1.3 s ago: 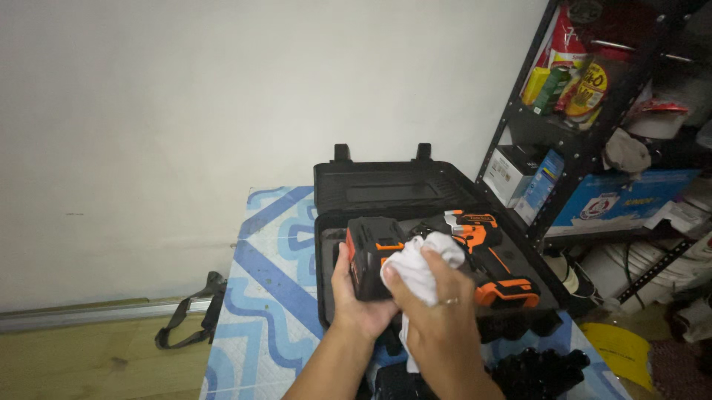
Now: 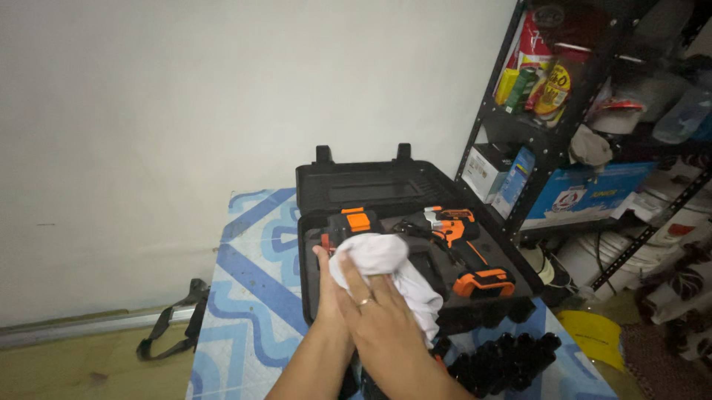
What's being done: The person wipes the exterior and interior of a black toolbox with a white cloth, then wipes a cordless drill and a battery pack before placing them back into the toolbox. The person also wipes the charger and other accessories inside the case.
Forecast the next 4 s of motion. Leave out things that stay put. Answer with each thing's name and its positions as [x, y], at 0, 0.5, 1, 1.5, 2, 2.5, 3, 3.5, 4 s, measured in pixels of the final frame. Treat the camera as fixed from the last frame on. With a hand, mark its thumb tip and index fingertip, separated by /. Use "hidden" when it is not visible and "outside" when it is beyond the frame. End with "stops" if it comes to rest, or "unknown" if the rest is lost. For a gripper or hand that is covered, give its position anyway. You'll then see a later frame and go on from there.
black and orange battery pack: [354, 233] [352, 243] [366, 250] [375, 256] [387, 267] stops
white cloth: [389, 272] [403, 285] [408, 286] [410, 270] [415, 260] [412, 241] [406, 237] [397, 234] [412, 246]
left hand: [314, 248]/[367, 239] [310, 249]/[358, 229] [319, 243]/[375, 235] [335, 242]/[380, 239] [343, 240]/[386, 244] stops
right hand: [354, 315]/[342, 285] [410, 287]/[392, 254] [417, 268]/[415, 242] [411, 290]/[395, 267] [423, 271]/[391, 247] [411, 262]/[373, 243] [404, 267]/[374, 250] [392, 272]/[369, 257] [415, 290]/[391, 266]

